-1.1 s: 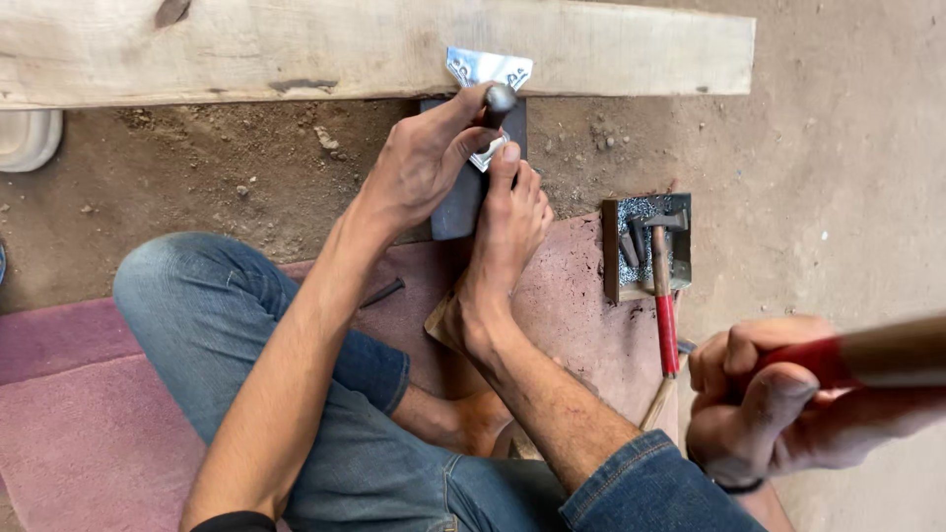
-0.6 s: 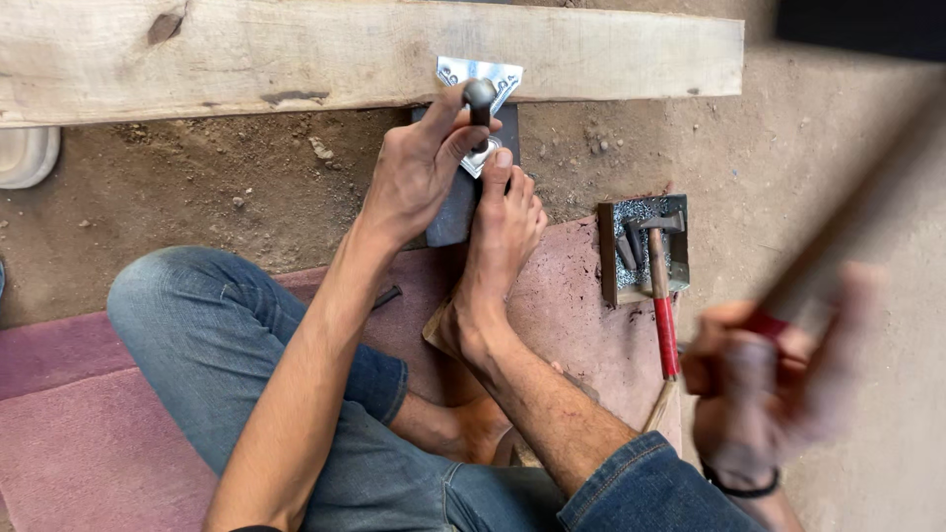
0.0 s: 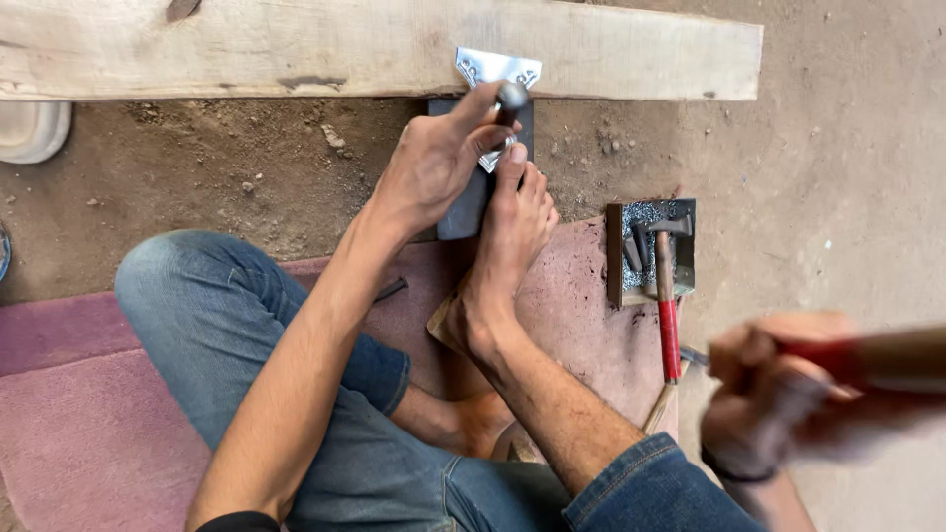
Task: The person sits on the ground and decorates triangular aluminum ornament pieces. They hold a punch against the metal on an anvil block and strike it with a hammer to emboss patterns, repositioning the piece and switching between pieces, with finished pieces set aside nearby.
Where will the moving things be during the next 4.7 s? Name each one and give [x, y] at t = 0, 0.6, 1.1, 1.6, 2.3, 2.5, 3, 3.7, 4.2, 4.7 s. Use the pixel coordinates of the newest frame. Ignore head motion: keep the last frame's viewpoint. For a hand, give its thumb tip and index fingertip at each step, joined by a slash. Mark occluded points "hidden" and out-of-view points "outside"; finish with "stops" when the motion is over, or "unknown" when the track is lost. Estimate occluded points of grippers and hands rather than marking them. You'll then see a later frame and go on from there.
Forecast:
large hammer with red and wooden handle: [879, 361] [631, 199] [746, 198] [850, 385] [622, 215] [867, 366] [853, 403] [699, 181] [829, 299] [827, 408]
steel punch with rounded head: [507, 112] [515, 135] [513, 122] [504, 105] [517, 140] [499, 102] [502, 107] [520, 119] [512, 109] [511, 123]
left hand: [495, 130]/[502, 70] [493, 140]/[519, 96] [493, 134]/[515, 88] [498, 125]/[508, 77] [496, 138]/[523, 97] [495, 116]/[502, 69] [497, 118]/[505, 70] [505, 129]/[519, 87] [502, 127]/[519, 84] [504, 126]/[517, 98]
right hand: [748, 335]/[806, 283] [655, 325]/[687, 270] [703, 332]/[708, 285] [534, 161]/[527, 155] [631, 281]/[660, 228] [759, 374]/[753, 332] [760, 364]/[755, 336] [698, 331]/[715, 297] [655, 288]/[694, 237] [523, 204]/[549, 156]

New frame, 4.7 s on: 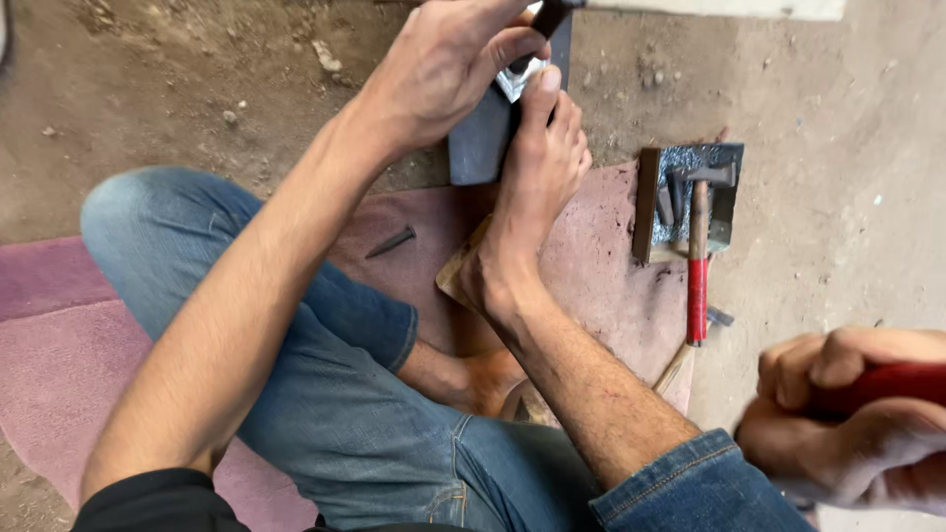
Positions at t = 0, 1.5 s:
large hammer with red and wooden handle: [902, 386] [757, 146]
steel punch with rounded head: [541, 28] [569, 27]
right hand: [548, 137]/[584, 76] [547, 107]/[549, 96]

